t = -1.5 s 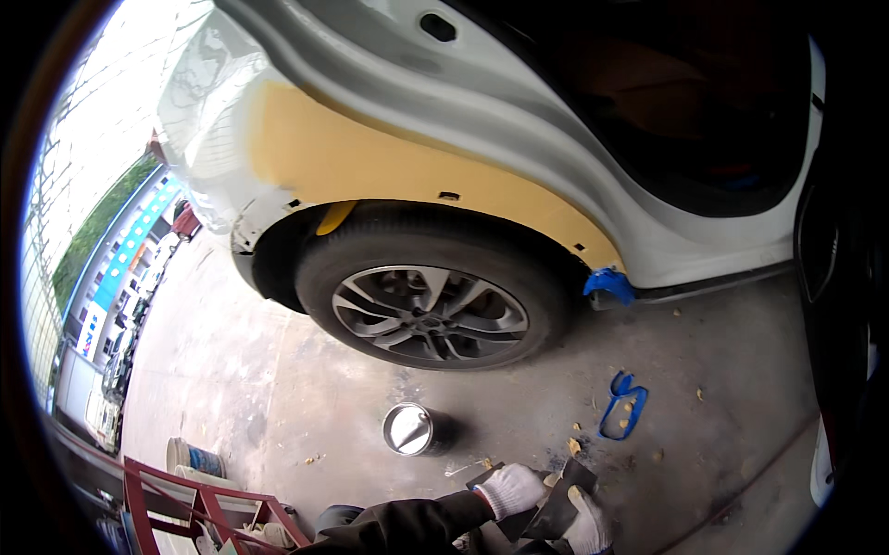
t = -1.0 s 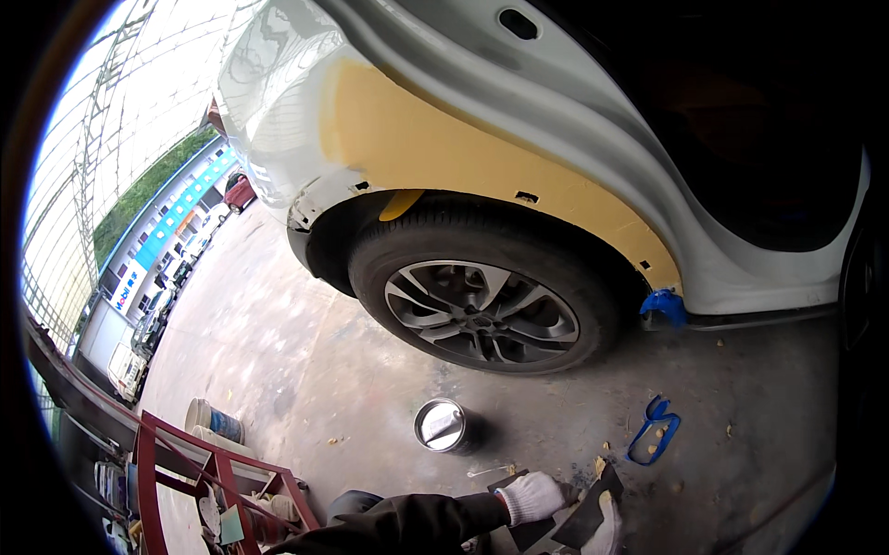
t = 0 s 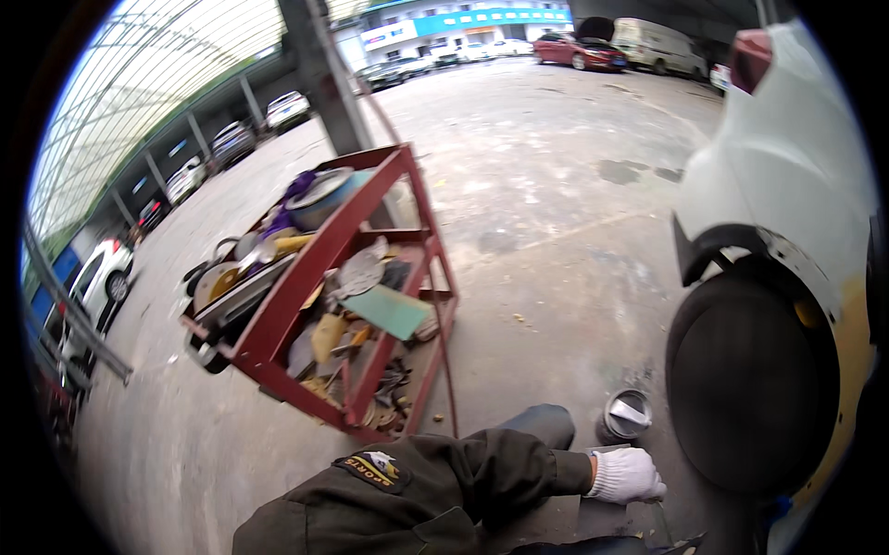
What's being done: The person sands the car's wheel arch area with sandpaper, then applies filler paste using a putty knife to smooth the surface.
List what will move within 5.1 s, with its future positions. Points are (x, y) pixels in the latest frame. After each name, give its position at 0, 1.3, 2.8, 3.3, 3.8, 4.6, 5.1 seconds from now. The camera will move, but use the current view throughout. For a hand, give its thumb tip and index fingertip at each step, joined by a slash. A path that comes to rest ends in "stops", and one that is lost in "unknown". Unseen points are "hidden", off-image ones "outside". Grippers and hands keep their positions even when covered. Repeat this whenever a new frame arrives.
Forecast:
dark metal putty scraper blade: (606, 511) (386, 437) (376, 426) (519, 433) outside outside outside
silver metal putty scraper blade: (681, 547) hidden (549, 473) (587, 506) outside outside outside
left hand: (638, 496)/(647, 493) (380, 463)/(386, 452) (375, 386)/(378, 389) (539, 394)/(558, 396) outside outside outside
right hand: (682, 545)/(678, 535) (590, 352)/(586, 343) (589, 437)/(567, 434) (608, 503)/(596, 495) outside outside outside

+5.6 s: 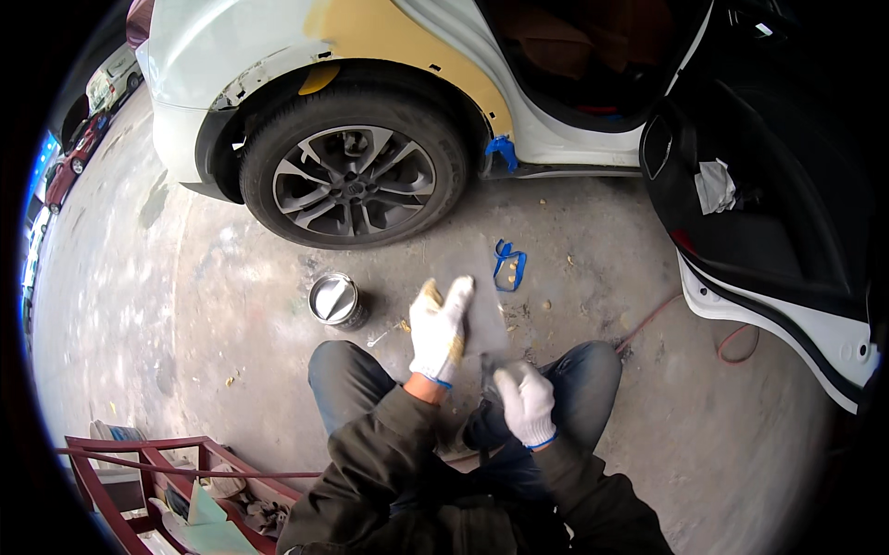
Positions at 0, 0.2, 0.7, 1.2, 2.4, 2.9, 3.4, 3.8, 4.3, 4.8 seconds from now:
dark metal putty scraper blade: (475, 314) (457, 283) (484, 314) (511, 333) (482, 378) (468, 345) (460, 355) (470, 332) (472, 339) (468, 346)
silver metal putty scraper blade: (490, 388) (524, 371) (524, 394) (537, 398) (509, 351) (502, 362) (512, 342) (484, 332) (507, 348) (508, 346)
left hand: (465, 280)/(462, 280) (448, 268)/(450, 264) (485, 296)/(481, 292) (509, 317)/(498, 308) (487, 367)/(482, 356) (458, 329)/(463, 331) (451, 339)/(459, 342) (481, 353)/(472, 353) (475, 353)/(463, 319) (480, 353)/(467, 336)
right hand: (507, 371)/(508, 360) (536, 351)/(518, 350) (504, 345)/(465, 401) (506, 352)/(476, 390) (523, 331)/(519, 327) (505, 361)/(507, 365) (523, 337)/(519, 337) (481, 380)/(501, 337) (499, 358)/(503, 352) (499, 355)/(502, 352)

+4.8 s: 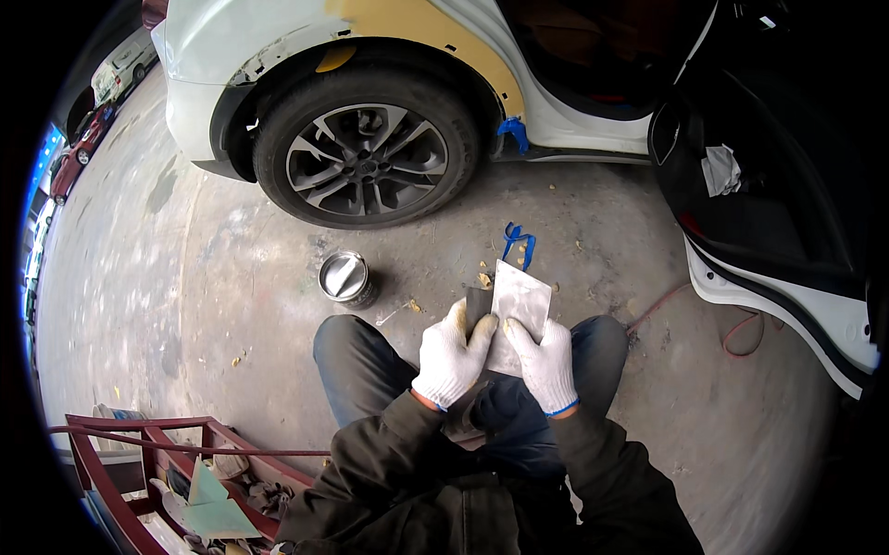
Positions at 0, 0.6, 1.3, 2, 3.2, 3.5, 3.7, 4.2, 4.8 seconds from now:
dark metal putty scraper blade: (478, 316) (475, 352) (474, 346) (471, 378) (475, 341) (487, 351) (476, 341) (464, 336) (468, 351)
silver metal putty scraper blade: (518, 316) (506, 332) (519, 325) (506, 316) (523, 317) (527, 301) (541, 298) (515, 329) (504, 331)
left hand: (490, 323)/(477, 307) (493, 355)/(470, 355) (487, 344)/(475, 319) (487, 366)/(478, 338) (477, 319)/(475, 309) (496, 338)/(490, 317) (492, 334)/(487, 317) (487, 336)/(481, 318) (488, 354)/(483, 343)
right hand: (509, 324)/(512, 323) (500, 344)/(509, 345) (511, 331)/(512, 330) (500, 325)/(510, 332) (517, 318)/(513, 320) (516, 312)/(517, 311) (531, 308)/(535, 310) (515, 328)/(506, 327) (498, 345)/(509, 347)

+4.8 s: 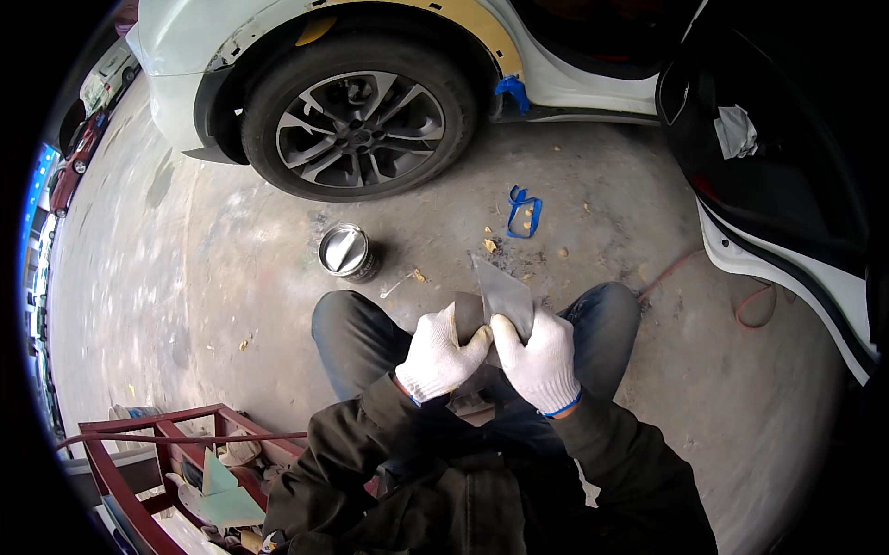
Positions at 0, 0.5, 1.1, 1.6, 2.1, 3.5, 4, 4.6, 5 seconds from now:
dark metal putty scraper blade: (468, 325) (467, 374) (455, 339) (453, 340) (459, 313) (481, 354) (462, 295) (463, 382) (457, 287)
silver metal putty scraper blade: (506, 302) (500, 308) (494, 310) (485, 318) (515, 290) (507, 296) (515, 293) (478, 318) (515, 295)
left hand: (489, 327)/(484, 316) (489, 354)/(488, 331) (488, 357)/(492, 310) (477, 374)/(492, 329) (483, 324)/(483, 289) (478, 358)/(484, 351) (485, 307)/(477, 293) (483, 350)/(482, 344) (478, 293)/(460, 273)
right hand: (499, 318)/(511, 319) (506, 313)/(509, 303) (489, 321)/(494, 320) (479, 335)/(488, 327) (504, 300)/(506, 298) (502, 305)/(510, 299) (502, 296)/(511, 286) (477, 330)/(494, 326) (504, 295)/(503, 288)

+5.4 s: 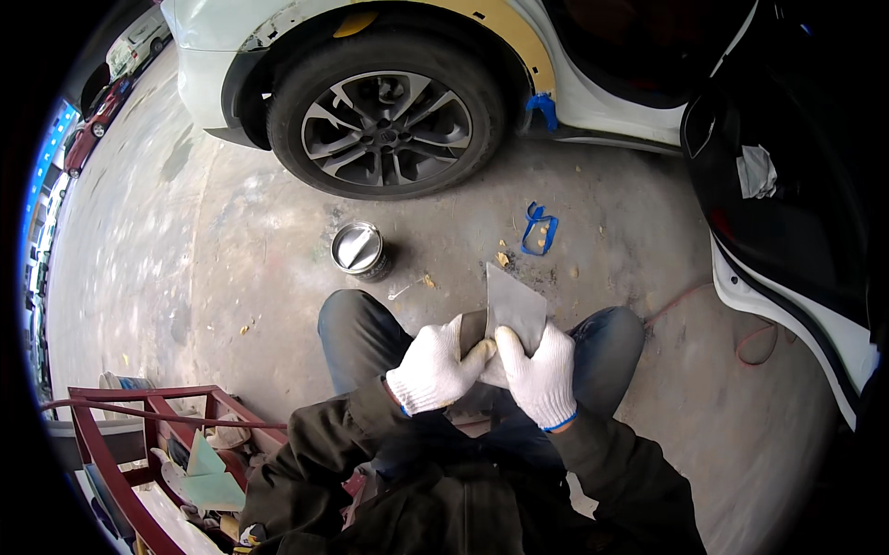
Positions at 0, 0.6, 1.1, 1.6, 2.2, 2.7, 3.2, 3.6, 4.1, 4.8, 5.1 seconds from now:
dark metal putty scraper blade: (472, 336) (475, 357) (488, 365) (478, 312) (441, 273) hidden hidden hidden hidden hidden hidden
silver metal putty scraper blade: (514, 319) (524, 302) (489, 297) (505, 265) (486, 275) hidden hidden hidden hidden hidden hidden
left hand: (487, 345)/(485, 323) (487, 345)/(498, 318) (502, 343)/(468, 313) (464, 297)/(498, 278) (449, 296)/(437, 274) (443, 306)/(431, 297) (396, 309)/(388, 300) (366, 316)/(368, 306) (298, 356)/(331, 334) (360, 305)/(341, 290) (381, 290)/(375, 289)
right hand: (503, 331)/(510, 326) (522, 304)/(522, 288) (487, 326)/(489, 317) (486, 296)/(485, 258) (485, 278)/(484, 272) (389, 328)/(387, 280) (322, 351)/(319, 304) (312, 352)/(307, 309) (296, 374)/(288, 332) (309, 355)/(302, 318) (316, 340)/(310, 307)

